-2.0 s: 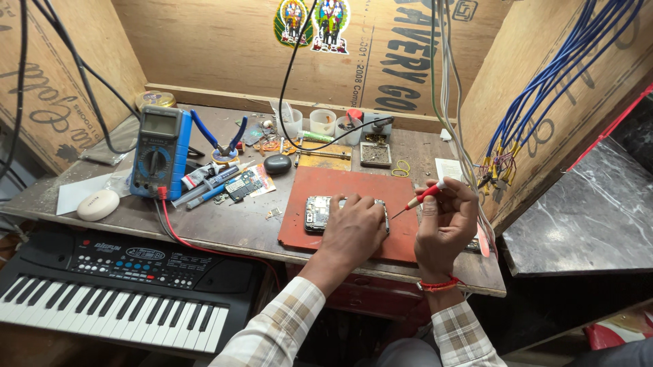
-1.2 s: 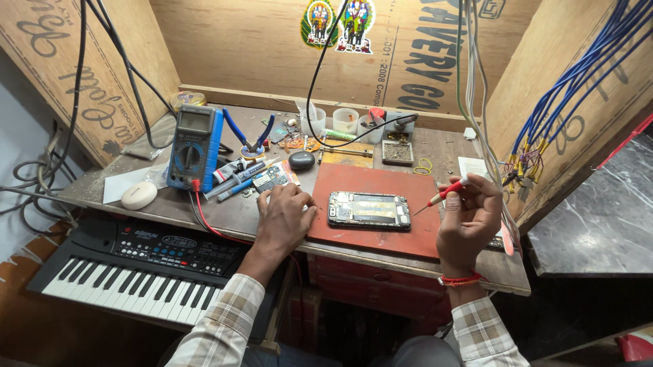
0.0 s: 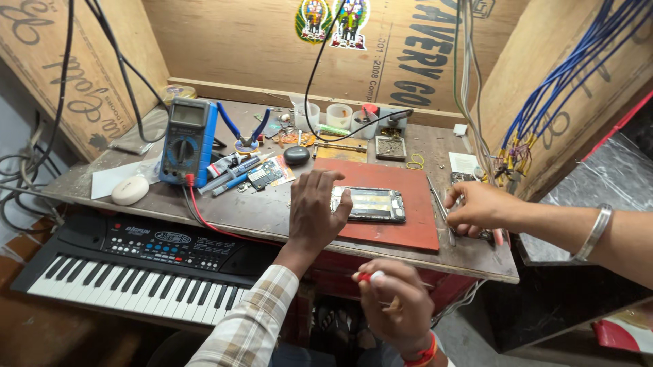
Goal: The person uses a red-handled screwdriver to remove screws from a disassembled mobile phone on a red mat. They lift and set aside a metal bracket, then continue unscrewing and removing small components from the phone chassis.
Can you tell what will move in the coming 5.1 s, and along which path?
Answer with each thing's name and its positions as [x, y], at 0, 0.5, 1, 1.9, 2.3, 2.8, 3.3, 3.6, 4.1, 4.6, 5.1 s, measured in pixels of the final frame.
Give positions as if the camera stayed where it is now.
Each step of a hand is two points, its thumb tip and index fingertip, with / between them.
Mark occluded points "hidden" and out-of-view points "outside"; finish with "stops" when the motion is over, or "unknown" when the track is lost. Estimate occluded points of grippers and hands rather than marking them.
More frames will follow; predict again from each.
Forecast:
red-handled screwdriver: [367, 276] [402, 235] [415, 166] [409, 166] [405, 166] [403, 165] [406, 165] [410, 163] [410, 166] stops
left hand: [346, 191]/[339, 175] [377, 215]/[365, 186] [385, 232]/[382, 205] [390, 228]/[388, 201] [390, 227]/[387, 201] [390, 225]/[388, 199] [390, 224]/[389, 200] [390, 226]/[389, 202] stops
right hand: [454, 217]/[456, 205] [406, 240]/[422, 234] [422, 162]/[434, 147] [408, 166]/[417, 149] [404, 167]/[412, 149] [399, 171]/[409, 147] [404, 171]/[413, 147] [406, 169]/[418, 146] [400, 173]/[419, 148] [406, 172]/[423, 147] [410, 173]/[422, 148]

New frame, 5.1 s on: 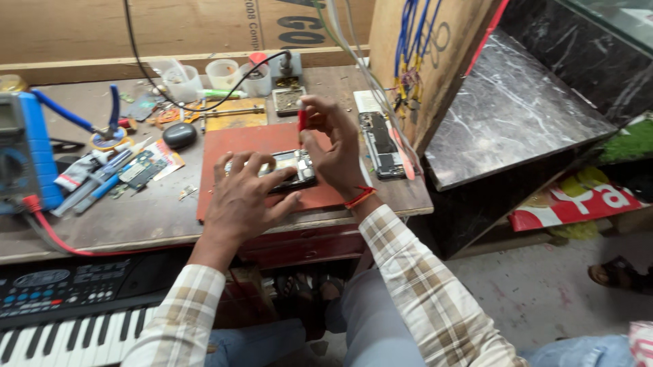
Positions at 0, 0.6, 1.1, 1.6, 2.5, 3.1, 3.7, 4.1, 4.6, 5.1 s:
red-handled screwdriver: [302, 124] [305, 119] [303, 125] [298, 131] [302, 125] [308, 121] [333, 110] [337, 106] stops
left hand: [298, 197]/[294, 170] [297, 195]/[294, 170] [295, 193]/[287, 162] [281, 180]/[272, 160] [292, 156]/[296, 153] [296, 158]/[297, 154] [296, 154]/[299, 156] [297, 151]/[294, 157] [303, 150]/[306, 148] [300, 149]/[298, 150]
right hand: [301, 131]/[302, 98] [295, 123]/[303, 89] [295, 120]/[298, 84] [274, 136]/[288, 95] [293, 122]/[296, 81] [301, 121]/[306, 81] [328, 100]/[348, 64] [328, 95]/[348, 59] [329, 95]/[352, 58] [333, 94]/[356, 59]

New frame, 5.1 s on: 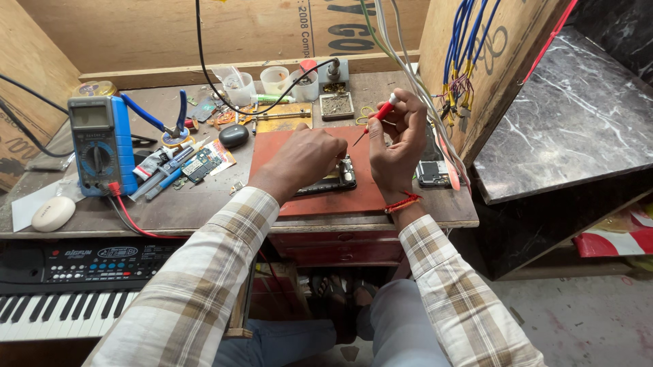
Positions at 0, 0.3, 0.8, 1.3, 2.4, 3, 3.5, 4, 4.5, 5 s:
red-handled screwdriver: [377, 116] [378, 116] [377, 116] [374, 118] [377, 119] [353, 130] [352, 129] [345, 131] [343, 132] [338, 132]
left hand: [337, 158]/[335, 158] [340, 158]/[337, 157] [332, 157]/[328, 159] [335, 161]/[334, 158] [251, 187]/[250, 185] [325, 170]/[324, 163] [326, 172]/[328, 174] [329, 170]/[330, 173] [326, 173]/[330, 174] [324, 174]/[328, 173]
right hand: [371, 106]/[396, 71] [369, 106]/[395, 73] [369, 110]/[393, 77] [369, 114]/[391, 84] [372, 122]/[395, 95] [350, 131]/[363, 103] [347, 133]/[360, 103] [335, 138]/[348, 108] [331, 142]/[348, 109] [336, 139]/[340, 107]

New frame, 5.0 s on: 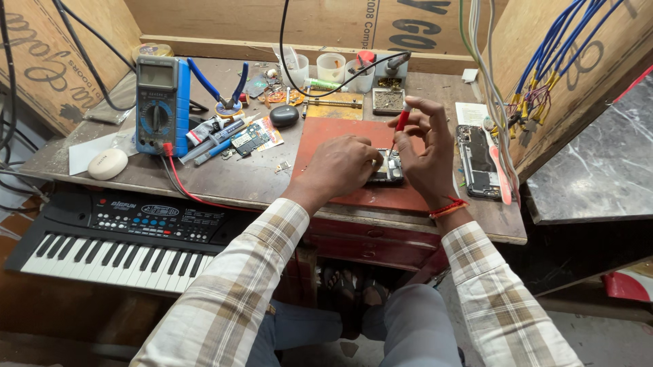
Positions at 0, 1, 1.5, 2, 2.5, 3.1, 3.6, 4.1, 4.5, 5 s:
red-handled screwdriver: [400, 125] [400, 124] [403, 122] [403, 122] [406, 122] [405, 123] [408, 122] [415, 119] [427, 121] [441, 120]
left hand: [374, 166]/[377, 166] [375, 165]/[379, 166] [376, 164]/[379, 164] [373, 165]/[380, 164] [375, 165]/[380, 164] [375, 165]/[380, 164] [375, 165]/[379, 164] [377, 162]/[379, 161] [381, 144]/[379, 147] [386, 153]/[392, 152]
right hand: [396, 133]/[409, 101] [388, 132]/[406, 99] [399, 127]/[412, 96] [400, 128]/[410, 98] [407, 130]/[416, 97] [406, 130]/[415, 99] [402, 125]/[417, 97] [409, 123]/[428, 93] [423, 122]/[448, 99] [437, 120]/[468, 99]

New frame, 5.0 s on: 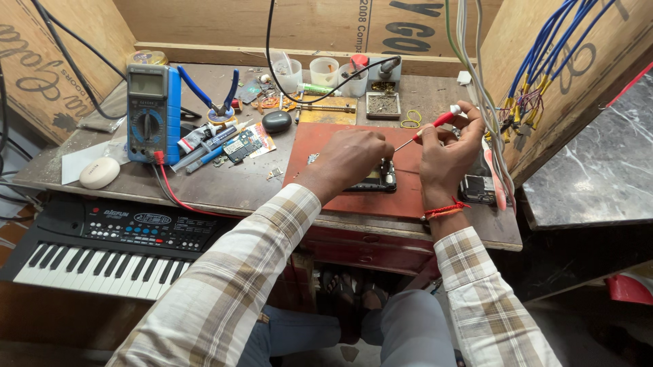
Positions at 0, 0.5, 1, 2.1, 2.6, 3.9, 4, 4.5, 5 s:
red-handled screwdriver: [433, 125] [432, 128] [432, 126] [432, 126] [432, 127] [419, 121] [420, 121] [418, 124] [427, 119]
silver metal bracket: hidden hidden [377, 165] [370, 159] [309, 148] [304, 149] stops
left hand: [377, 160]/[383, 158] [377, 153]/[378, 154] [369, 156]/[373, 153] [376, 168]/[379, 157] [309, 142]/[307, 146] [363, 159]/[361, 156] [342, 155]/[340, 154] [297, 172]/[296, 168] [296, 163]/[296, 163]
right hand: [428, 126]/[460, 104] [429, 125]/[460, 103] [429, 126]/[460, 105] [428, 126]/[460, 104] [428, 127]/[460, 104] [414, 124]/[440, 98] [414, 123]/[442, 98] [411, 126]/[438, 104] [421, 121]/[451, 101]

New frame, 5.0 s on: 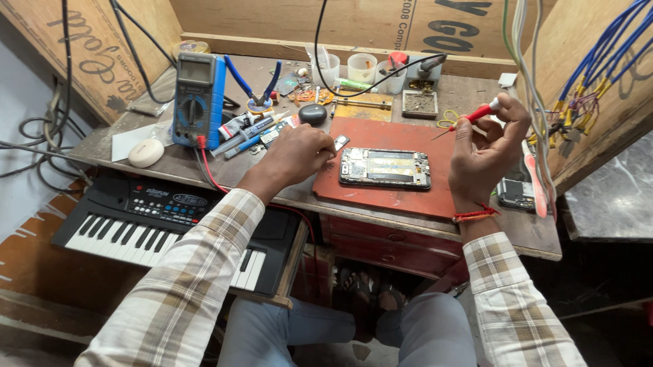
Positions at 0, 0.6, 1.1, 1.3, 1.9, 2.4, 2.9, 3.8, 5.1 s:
red-handled screwdriver: [469, 118] [457, 121] [454, 122] [454, 121] [439, 121] [441, 120] [438, 121] [438, 122] [443, 120]
left hand: [330, 155]/[330, 155] [405, 165]/[406, 162] [405, 164]/[405, 169] [405, 164]/[405, 169] [406, 164]/[405, 169] [402, 164]/[403, 170] [401, 165]/[403, 170] [403, 164]/[402, 169] [408, 163]/[404, 161]
right hand: [462, 120]/[497, 101] [457, 121]/[484, 96] [454, 121]/[477, 96] [453, 121]/[474, 96] [431, 125]/[450, 98] [435, 122]/[453, 95] [434, 123]/[451, 98] [441, 124]/[452, 97] [443, 125]/[459, 94]

